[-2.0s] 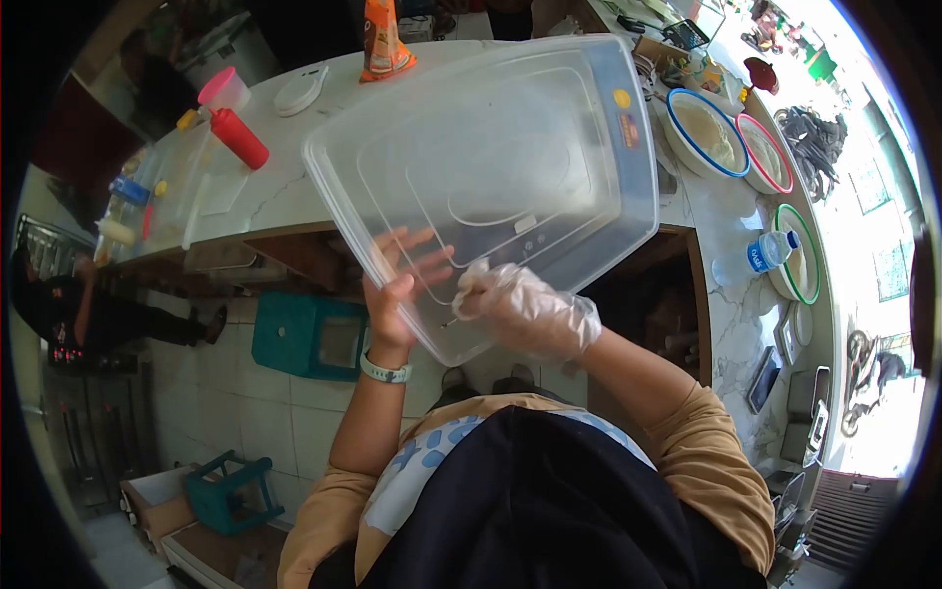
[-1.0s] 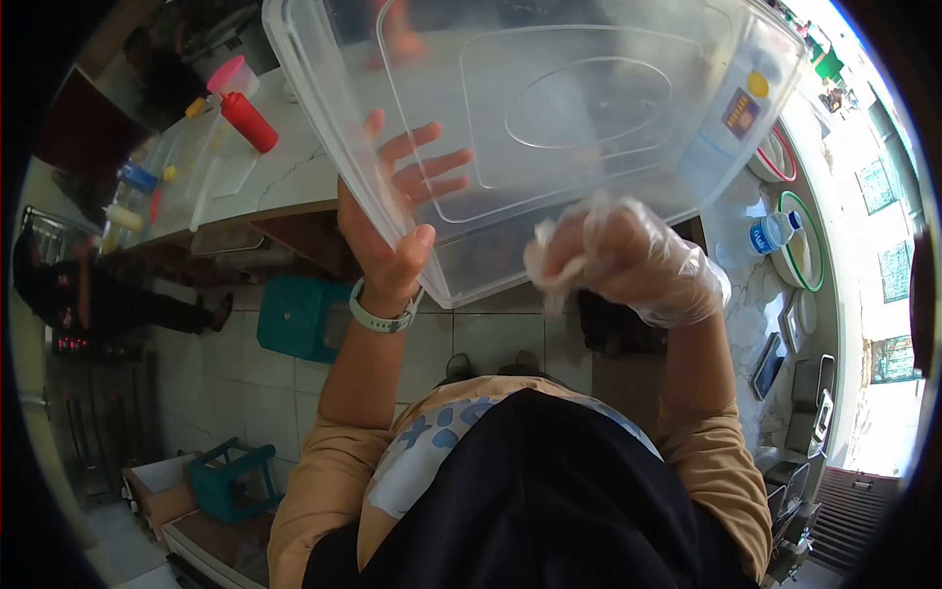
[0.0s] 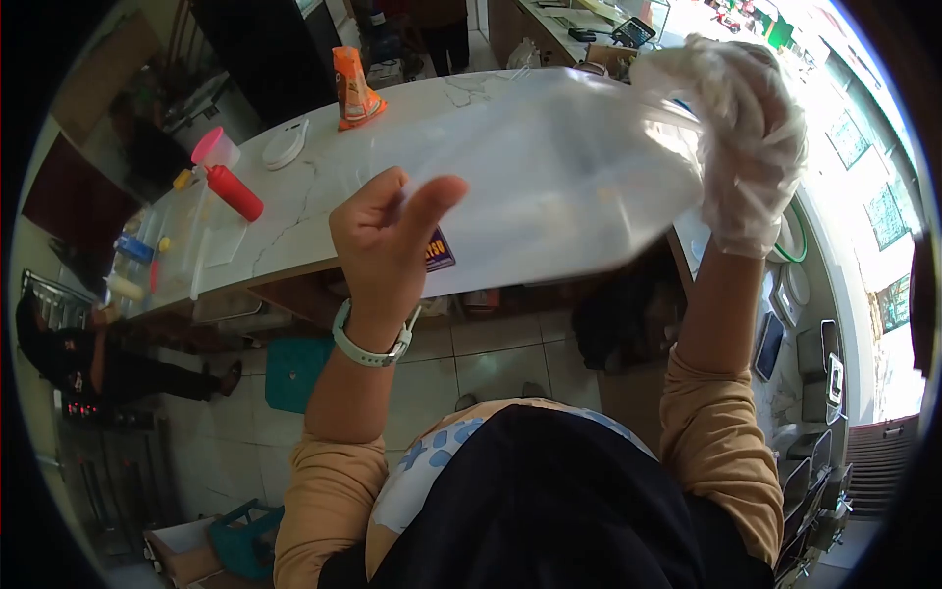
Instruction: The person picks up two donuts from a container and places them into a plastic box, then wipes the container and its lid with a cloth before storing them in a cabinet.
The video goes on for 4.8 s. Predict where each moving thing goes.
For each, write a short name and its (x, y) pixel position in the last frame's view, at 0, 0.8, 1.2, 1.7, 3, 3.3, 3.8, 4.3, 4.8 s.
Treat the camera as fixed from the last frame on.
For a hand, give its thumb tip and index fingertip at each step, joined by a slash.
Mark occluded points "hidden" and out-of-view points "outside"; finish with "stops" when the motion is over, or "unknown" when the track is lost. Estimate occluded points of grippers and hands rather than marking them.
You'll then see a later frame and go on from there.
clear plastic container: (545, 184) (554, 261) (503, 239) (441, 179) (458, 186) (418, 173) (431, 179) (425, 193) (443, 212)
white wiping cloth: (670, 71) (443, 197) (507, 129) (441, 247) (593, 111) (530, 144) (585, 91) (552, 146) (574, 184)
left hand: (454, 191)/(413, 233) (439, 237)/(458, 278) (374, 244)/(410, 278) (315, 262)/(352, 262) (364, 281)/(400, 298) (342, 284)/(383, 298) (333, 276)/(368, 299) (335, 282)/(367, 303) (336, 283)/(362, 306)
right hand: (683, 80)/(700, 41) (457, 249)/(442, 208) (517, 200)/(506, 154) (493, 285)/(464, 246) (581, 116)/(584, 106) (516, 197)/(533, 165) (559, 126)/(563, 125) (561, 167)/(559, 158) (582, 179)/(578, 172)

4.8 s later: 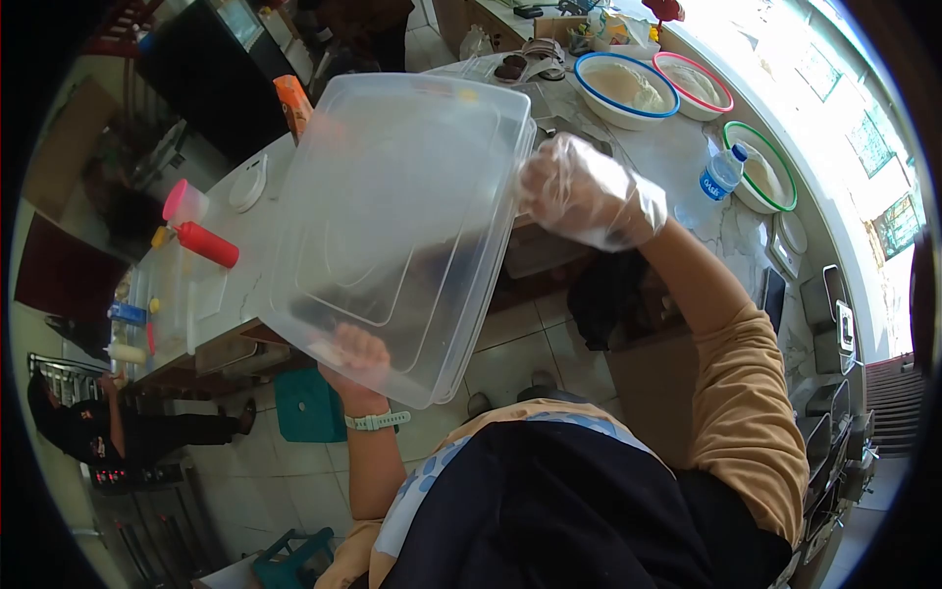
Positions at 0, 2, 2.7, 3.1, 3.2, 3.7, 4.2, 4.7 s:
clear plastic container: (400, 233) (449, 234) (301, 273) (225, 338) (242, 352) (271, 272) stops
white wiping cloth: (525, 180) (325, 314) (337, 375) (482, 339) (494, 342) (482, 353) (519, 331) (555, 296)
clear plastic lid: (375, 195) (375, 195) (375, 195) (375, 195) (375, 195) (375, 195) (380, 196) (401, 173)
left hand: (309, 325)/(338, 344) (382, 366)/(324, 291) (326, 401)/(225, 358) (228, 438)/(216, 417) (239, 428)/(238, 416) (265, 332)/(278, 330) (333, 266)/(336, 261) (324, 275)/(321, 268)
right hand: (533, 174)/(528, 166) (373, 308)/(348, 283) (357, 377)/(346, 376) (475, 323)/(477, 339) (488, 315)/(488, 332) (479, 333)/(473, 343) (516, 309)/(511, 317) (557, 270)/(551, 280)

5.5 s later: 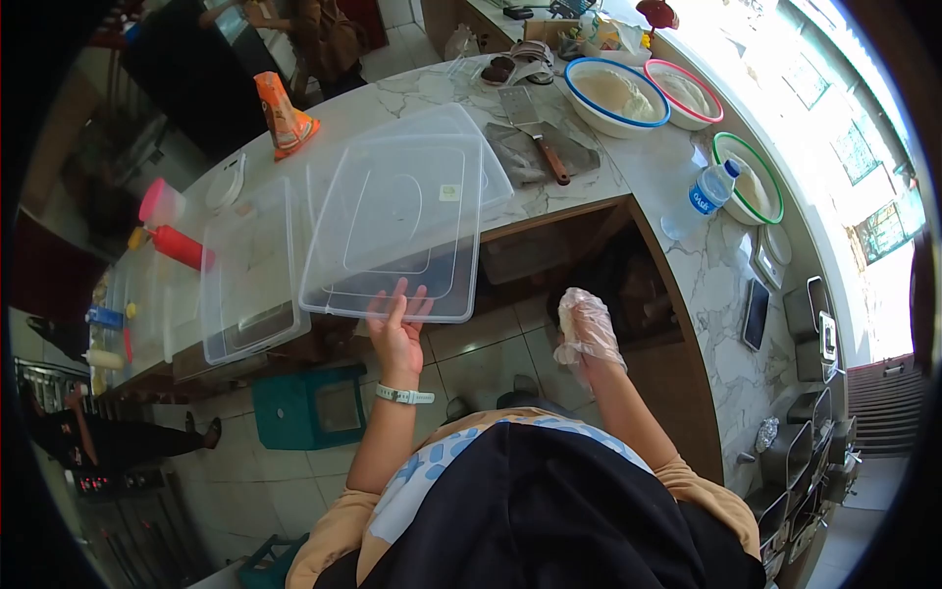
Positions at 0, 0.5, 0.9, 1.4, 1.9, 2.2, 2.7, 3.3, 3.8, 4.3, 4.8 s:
white wiping cloth: (568, 324) (617, 296) (604, 331) (549, 316) (535, 274) (540, 269) (528, 300) (521, 319) (655, 82) (743, 162) (675, 259)
clear plastic lid: (395, 225) (351, 253) (461, 348) (474, 350) (466, 338) (490, 297) hidden hidden hidden hidden hidden
left hand: (396, 293)/(380, 285) (272, 352)/(278, 333) (398, 349)/(403, 352) (436, 387)/(431, 385) (455, 385)/(441, 381) (503, 304)/(493, 300) (505, 325)/(504, 327) (470, 395)/(469, 412) (575, 373)/(591, 339) (393, 273)/(392, 241) (330, 271)/(336, 252)
right hand: (575, 288)/(569, 294) (629, 258)/(626, 274) (606, 307)/(603, 300) (557, 305)/(548, 305) (545, 246)/(543, 245) (546, 245)/(544, 241) (547, 279)/(545, 277) (523, 294)/(520, 301) (705, 59)/(689, 49) (784, 146)/(782, 131) (708, 217)/(696, 214)

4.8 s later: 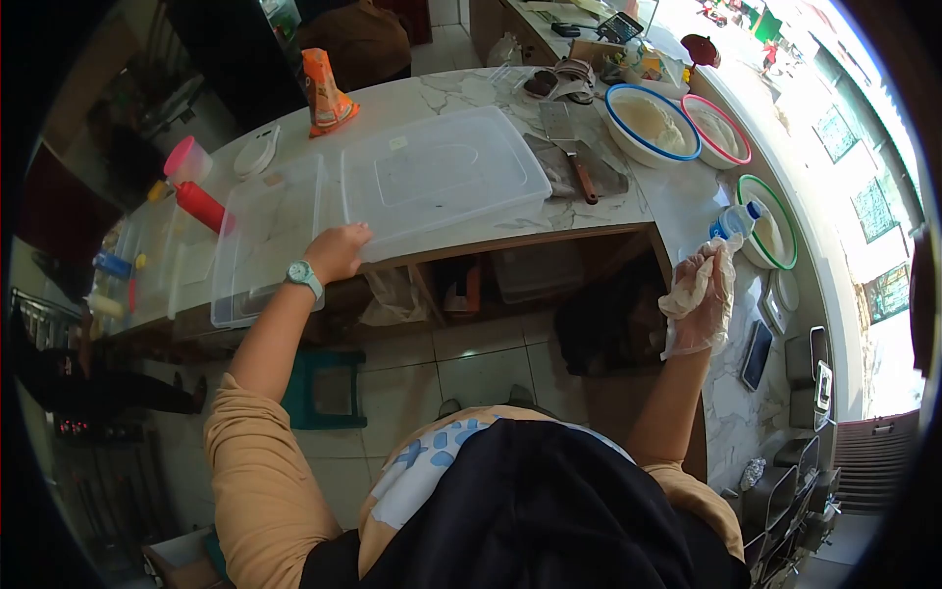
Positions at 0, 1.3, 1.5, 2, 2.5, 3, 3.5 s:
white wiping cloth: (692, 287) (676, 331) (670, 333) (660, 337) (593, 351) (730, 442) (580, 418)
clear plastic lid: (439, 177) (429, 99) (444, 98) (376, 78) (498, 127) (620, 378) (548, 364)
left hand: (354, 252)/(362, 235) (344, 91)/(332, 91) (353, 80)/(342, 79) (315, 44)/(303, 49) (283, 162)/(307, 148) (539, 397)/(544, 363) (543, 377)/(547, 375)
right hand: (728, 252)/(717, 247) (708, 299)/(700, 297) (707, 298)/(698, 294) (694, 298)/(683, 297) (610, 322)/(582, 315) (703, 432)/(707, 430) (569, 419)/(568, 420)

